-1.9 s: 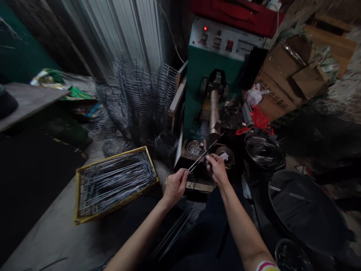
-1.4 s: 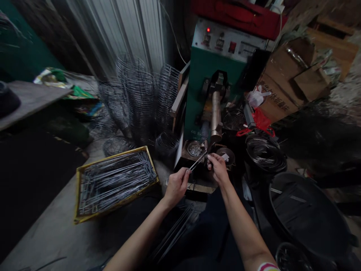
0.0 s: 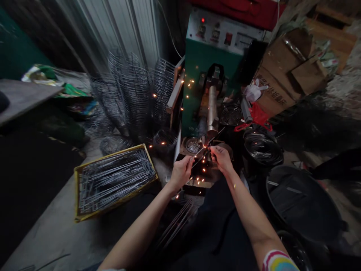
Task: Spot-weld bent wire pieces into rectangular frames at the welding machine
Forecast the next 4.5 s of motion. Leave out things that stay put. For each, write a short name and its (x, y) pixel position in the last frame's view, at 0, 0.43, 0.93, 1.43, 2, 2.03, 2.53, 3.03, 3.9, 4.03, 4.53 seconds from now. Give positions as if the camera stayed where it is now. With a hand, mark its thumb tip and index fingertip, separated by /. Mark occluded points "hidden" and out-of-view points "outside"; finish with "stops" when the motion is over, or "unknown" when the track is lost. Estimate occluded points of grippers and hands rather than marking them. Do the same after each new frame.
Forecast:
rectangular wire frame with crossbar: (206, 148) (201, 164) (94, 173) hidden hidden hidden hidden hidden hidden hidden hidden
rectangular bent wire frame: hidden hidden hidden hidden (159, 239) (160, 236) (181, 227) (211, 183) (200, 201) (200, 205) (204, 202)
straight wire crossbar: hidden hidden hidden hidden hidden hidden hidden hidden (294, 206) (295, 212) (214, 196)
small metal clip: (208, 148) (202, 166) hidden hidden hidden hidden hidden hidden hidden hidden hidden
left hand: (193, 159)/(195, 163) (183, 179)/(181, 184) (41, 195)/(61, 196) (111, 209)/(105, 217) (133, 255)/(126, 267) (133, 251)/(127, 262) (181, 196)/(184, 197) (158, 221)/(162, 202) (150, 265)/(145, 232) (151, 263)/(145, 229) (164, 251)/(154, 221)
right hand: (212, 147)/(212, 152) (228, 190)/(226, 188) (226, 190)/(227, 187) (223, 188)/(224, 186) (256, 188)/(254, 186) (261, 189)/(260, 187) (270, 199)/(276, 203) (276, 198)/(280, 197) (285, 210)/(286, 198) (286, 217)/(285, 199) (224, 247)/(216, 223)

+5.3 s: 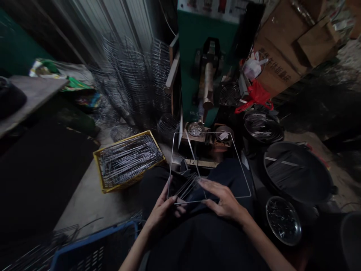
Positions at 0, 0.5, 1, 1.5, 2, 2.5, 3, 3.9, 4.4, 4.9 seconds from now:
rectangular bent wire frame: (208, 166) (203, 163) (200, 164) (206, 165) (204, 164) (207, 164) (208, 163) (208, 159) (202, 118) (198, 105)
straight wire crossbar: (193, 157) (213, 159) (210, 160) (198, 162) (204, 162) (208, 163) (207, 160) (208, 159) (202, 117) (197, 102)
left hand: (178, 195)/(170, 179) (174, 196)/(165, 180) (171, 196)/(163, 181) (177, 196)/(168, 180) (174, 197)/(166, 180) (176, 200)/(167, 181) (176, 198)/(166, 179) (178, 198)/(169, 178) (181, 142)/(172, 129) (178, 125)/(169, 115)
right hand: (204, 202)/(198, 182) (215, 192)/(211, 175) (213, 193)/(209, 176) (204, 199)/(199, 181) (209, 202)/(203, 184) (214, 206)/(206, 187) (216, 201)/(206, 184) (217, 200)/(208, 183) (207, 144)/(209, 129) (207, 124)/(208, 114)

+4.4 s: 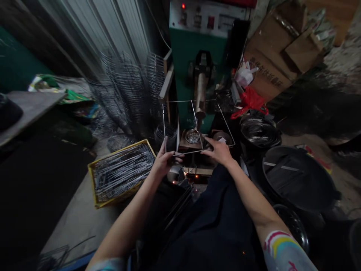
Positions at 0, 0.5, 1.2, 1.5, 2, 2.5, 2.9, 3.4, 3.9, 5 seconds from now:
rectangular bent wire frame: (196, 126) (192, 114) (194, 114) (193, 135) (198, 167) (207, 153) (210, 159) (206, 155) (200, 151) (197, 138)
straight wire crossbar: (197, 126) (191, 111) (192, 112) (193, 135) (197, 175) (211, 164) (215, 171) (205, 161) (198, 157) (192, 148)
small metal clip: hidden hidden hidden hidden hidden hidden hidden hidden (246, 171) (199, 139)
left hand: (176, 153)/(167, 139) (173, 135)/(164, 125) (172, 132)/(166, 123) (165, 161)/(160, 146) unknown
right hand: (203, 152)/(204, 137) (202, 132)/(202, 122) (224, 117)/(222, 122) (225, 148)/(225, 153) (258, 192)/(251, 189) (275, 217)/(277, 215) (279, 212)/(280, 213) (288, 218)/(288, 219) (243, 173)/(243, 175) (199, 139)/(200, 143)

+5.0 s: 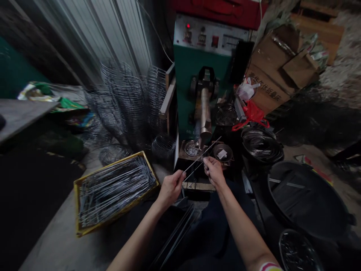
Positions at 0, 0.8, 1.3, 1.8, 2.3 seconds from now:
rectangular bent wire frame: (201, 157) (199, 153) (202, 153) (205, 150) (203, 154)
straight wire crossbar: (196, 169) (192, 166) (194, 163) (196, 162) (201, 159)
small metal clip: (204, 159) (201, 154) (203, 153) (206, 149) (204, 153)
left hand: (185, 175)/(181, 183) (183, 170)/(178, 179) (185, 168)/(180, 176) (187, 160)/(182, 168) (189, 164)/(185, 171)
right hand: (204, 159)/(204, 162) (201, 154)/(202, 158) (203, 153)/(205, 157) (206, 149)/(209, 155) (202, 192)/(206, 198)

